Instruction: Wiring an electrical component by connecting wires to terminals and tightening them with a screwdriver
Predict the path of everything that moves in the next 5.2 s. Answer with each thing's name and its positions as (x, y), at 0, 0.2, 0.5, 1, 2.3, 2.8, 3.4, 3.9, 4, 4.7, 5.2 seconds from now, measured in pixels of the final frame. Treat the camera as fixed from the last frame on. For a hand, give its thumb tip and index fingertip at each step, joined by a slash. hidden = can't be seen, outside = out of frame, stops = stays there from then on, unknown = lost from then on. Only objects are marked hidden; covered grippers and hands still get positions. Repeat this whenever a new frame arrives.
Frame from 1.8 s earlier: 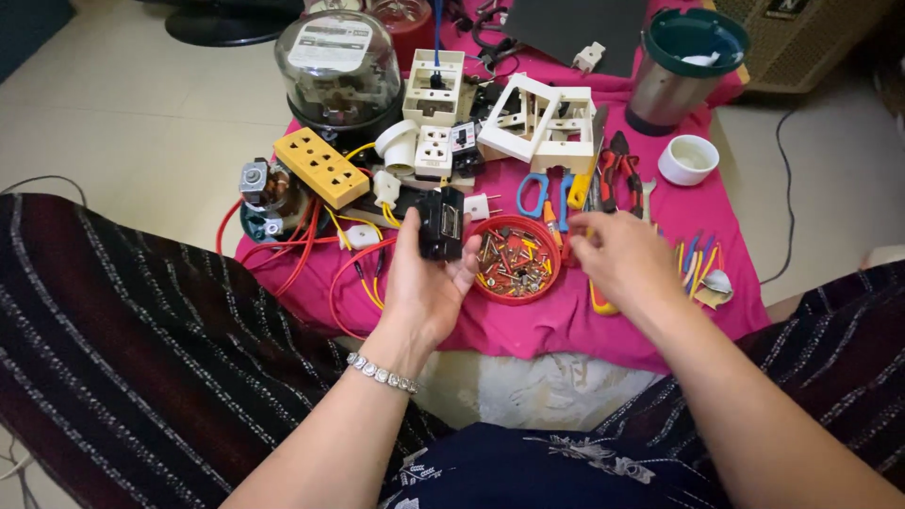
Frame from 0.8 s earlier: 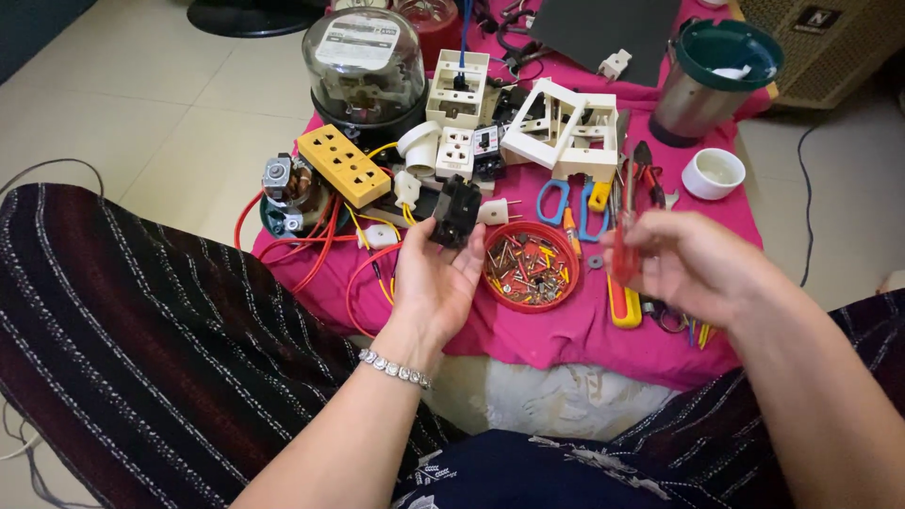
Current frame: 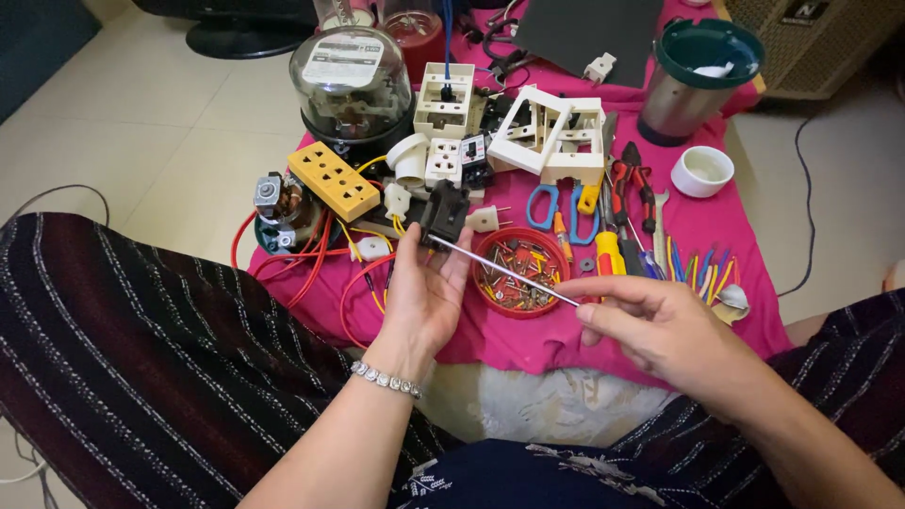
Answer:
black circuit breaker: (444, 216) (447, 215) (452, 211) (452, 203) (445, 206) (450, 209) (462, 210) (466, 209) (465, 210) (469, 211) (477, 214)
long red-handled screwdriver: (554, 294) (556, 294) (559, 291) (558, 308) (550, 288) (558, 279) (574, 287) (582, 278) (584, 276) (586, 278) (595, 275)
left hand: (413, 229)/(441, 226) (415, 229)/(443, 225) (419, 223)/(445, 219) (435, 215)/(439, 194) (406, 211)/(436, 209) (417, 213)/(438, 202) (428, 213)/(455, 198) (433, 214)/(456, 200) (433, 215)/(458, 204) (439, 218)/(458, 205) (453, 224)/(463, 206)
right hand: (591, 318)/(562, 291) (584, 316)/(558, 292) (587, 310)/(562, 286) (602, 308)/(565, 307) (579, 310)/(553, 287) (591, 311)/(580, 275) (606, 290)/(579, 286) (616, 300)/(591, 283) (610, 303)/(597, 271) (618, 294)/(597, 283) (624, 303)/(602, 276)

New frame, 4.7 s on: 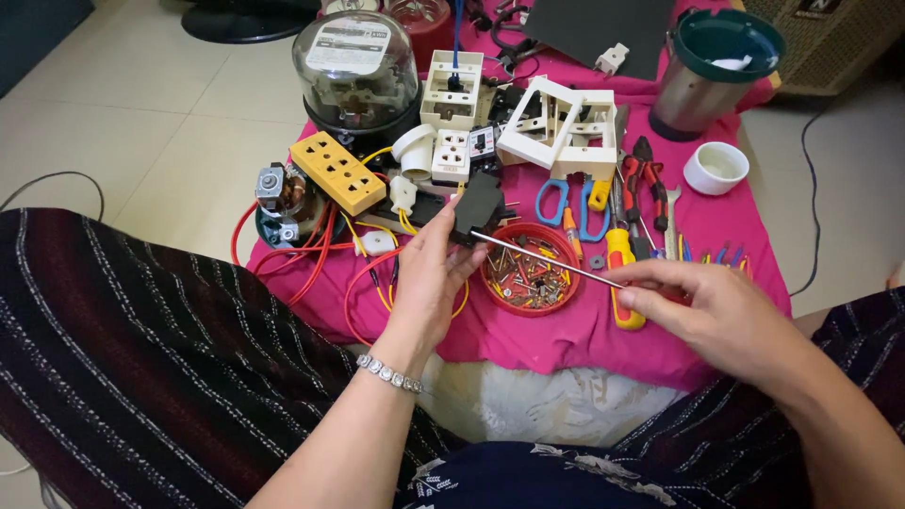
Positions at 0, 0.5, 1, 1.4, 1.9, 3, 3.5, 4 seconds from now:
black circuit breaker: (477, 208) (485, 211) (449, 186) (448, 186) (467, 194) (481, 207) stops
long red-handled screwdriver: (597, 279) (607, 276) (644, 249) (598, 233) (589, 245) stops
short blue wire: hidden hidden hidden hidden hidden hidden (715, 310) (750, 285)
left hand: (446, 214)/(466, 201) (461, 221)/(470, 202) (426, 208)/(452, 205) (429, 207)/(444, 198) (446, 217)/(464, 197) (458, 229)/(476, 207) stops
right hand: (630, 296)/(607, 283) (636, 305)/(613, 277) (635, 252)/(643, 255) (587, 245)/(613, 214) (688, 233)/(701, 241) (679, 274)/(707, 295) (710, 264)/(718, 277) (744, 260)/(747, 278)

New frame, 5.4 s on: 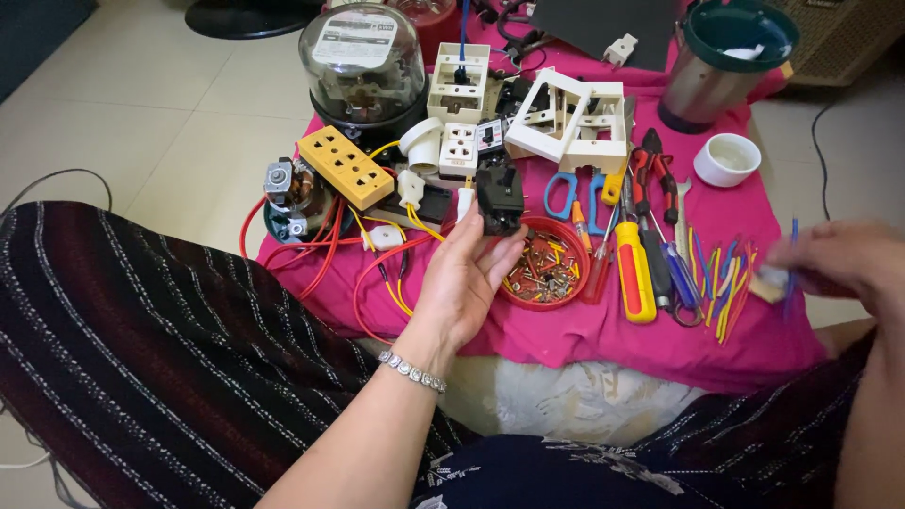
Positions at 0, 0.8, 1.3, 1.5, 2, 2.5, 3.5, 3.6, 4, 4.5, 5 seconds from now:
short yellow wire: hidden hidden hidden hidden hidden hidden (614, 241) (572, 268) (543, 281) (505, 242) (548, 276)
short blue wire: (792, 269) (794, 241) (820, 298) (793, 234) (832, 290) (780, 276) (636, 239) (576, 224) (551, 241) (545, 239) (564, 240)
crumpled tape scrap: (769, 283) (714, 212) stops
short red wire: (740, 294) (740, 294) (747, 292) (748, 285) (739, 266) (719, 264) stops
left hand: (476, 220)/(490, 198) (474, 223)/(490, 204) (473, 223)/(488, 202) (474, 222)/(489, 201) (473, 223)/(488, 200) (472, 222)/(488, 200) (473, 219)/(486, 199) (472, 214)/(473, 195) (473, 213)/(472, 193) (474, 209)/(461, 184) (486, 217)/(476, 194)
right hand: (773, 259)/(777, 261) (764, 211)/(766, 206) (746, 262)/(776, 272) (761, 254)/(801, 247) (753, 245)/(768, 264) (734, 269)/(768, 280) (580, 193)/(570, 193) (526, 227)/(530, 225) (506, 246)/(507, 244) (514, 255)/(517, 246) (518, 237)/(527, 236)

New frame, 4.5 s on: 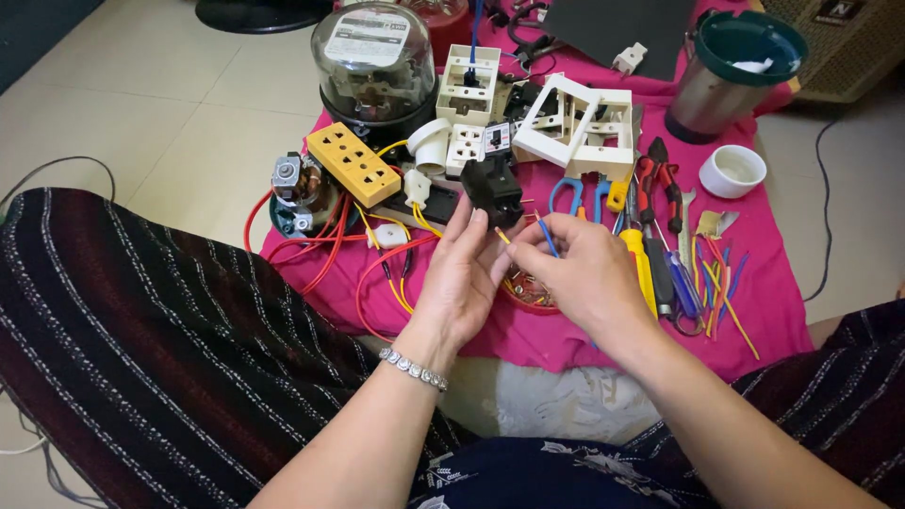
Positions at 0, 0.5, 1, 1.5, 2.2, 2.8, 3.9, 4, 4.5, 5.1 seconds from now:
short yellow wire: (509, 245) (551, 281) (553, 294) (540, 297) (546, 282) (546, 282) (542, 283) (539, 280) (540, 288) (507, 294)
short blue wire: (550, 243) (578, 243) (622, 281) (620, 272) (682, 248) (780, 270) stops
short yellow wire: (731, 310) (731, 310) (731, 310) (731, 310) (731, 310) (731, 310) (740, 314) (756, 310) (705, 265) (708, 288)
left hand: (480, 211)/(467, 186) (491, 219)/(481, 196) (498, 224)/(492, 203) (499, 221)/(496, 203) (492, 222)/(494, 205) (490, 221)/(492, 203) (482, 223)/(485, 209) stops
right hand: (518, 258)/(521, 250) (523, 240)/(531, 239) (529, 248)/(538, 254) (540, 262)/(536, 267) (654, 185)/(600, 203) (772, 259)/(772, 242) (738, 298)/(741, 303) (747, 293)/(755, 302) (702, 249)/(696, 244) (698, 237)/(698, 242)

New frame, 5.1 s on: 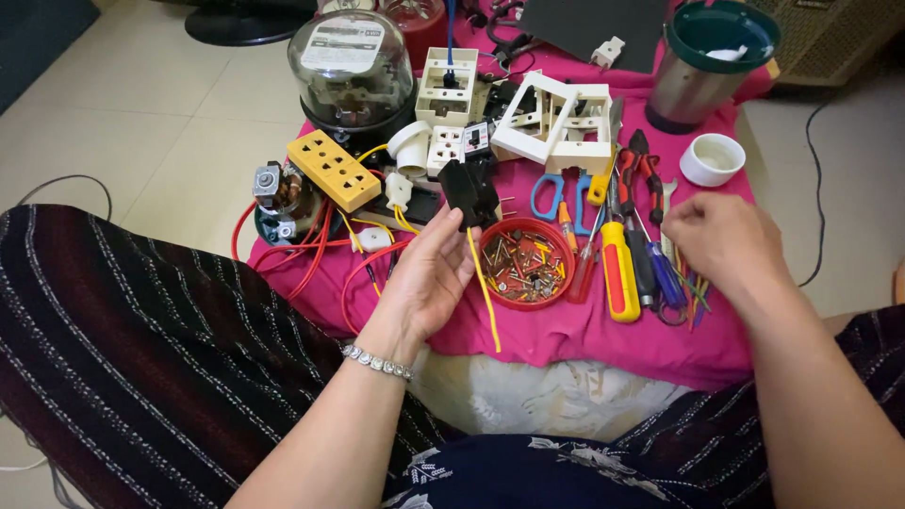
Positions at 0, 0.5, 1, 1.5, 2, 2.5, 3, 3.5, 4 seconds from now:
black circuit breaker: (468, 192) (463, 194) (471, 192) (497, 202) (545, 255) (546, 236) (537, 222) (521, 224) (520, 217)
long red-handled screwdriver: (593, 239) (595, 267) (617, 225) (666, 171) (619, 227) (615, 213) (605, 224) (582, 225) (579, 214)
short yellow wire: (485, 290) (472, 290) (483, 291) (480, 306) (475, 340) (451, 262) (438, 209) (419, 213) (417, 199)
left hand: (454, 220)/(462, 209) (452, 212)/(451, 209) (464, 210)/(458, 198) (484, 219)/(480, 203) (522, 266)/(525, 248) (487, 230)/(499, 221) (483, 210)/(480, 194) (472, 208)/(472, 199) (469, 203)/(475, 201)
right hand: (674, 226)/(676, 231) (578, 238)/(608, 243) (594, 224)/(619, 243) (620, 200)/(618, 212) (561, 242)/(566, 216) (573, 229)/(572, 214) (566, 215)/(570, 210) (552, 207)/(558, 213) (560, 207)/(557, 221)

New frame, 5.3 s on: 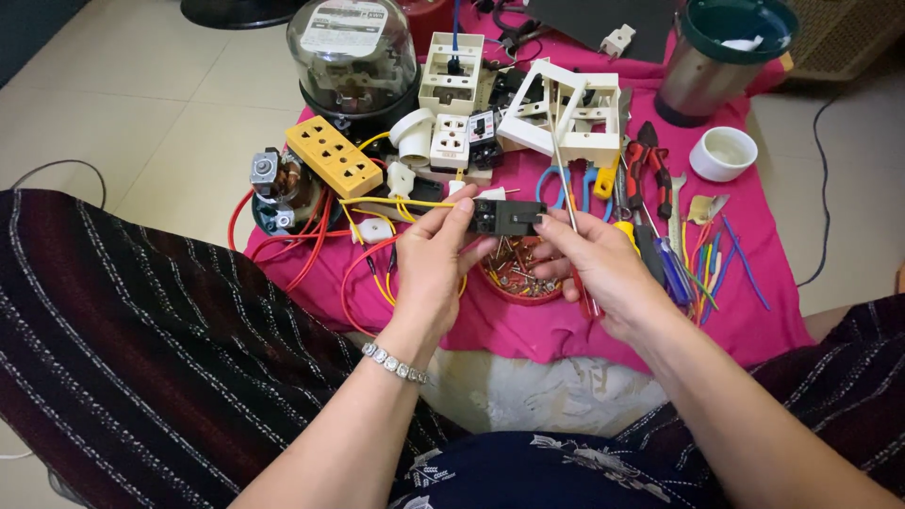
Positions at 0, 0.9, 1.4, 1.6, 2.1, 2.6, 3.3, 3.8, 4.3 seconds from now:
black circuit breaker: (508, 218) (489, 221) (491, 223) (489, 222) (491, 226) (493, 225) (496, 226) (465, 196) (425, 180)
long red-handled screwdriver: (573, 223) (584, 286) (583, 292) (577, 292) (573, 296) (574, 299) (588, 305) (562, 268) (549, 226)
short yellow wire: (403, 201) (393, 204) (399, 202) (396, 203) (398, 204) (402, 203) (413, 189) (355, 183) (309, 195)
left hand: (468, 201)/(474, 195) (451, 209)/(460, 193) (454, 210)/(464, 194) (450, 211)/(461, 194) (452, 212)/(463, 198) (455, 211)/(465, 197) (466, 211)/(478, 195) (424, 187)/(434, 167) (377, 176)/(378, 158)
right hand: (539, 219)/(543, 221) (610, 326)/(589, 285) (591, 315)/(572, 291) (591, 306)/(566, 290) (563, 328)/(559, 292) (592, 304)/(565, 285) (591, 332)/(593, 332) (575, 321)/(571, 326) (518, 291)/(553, 273)

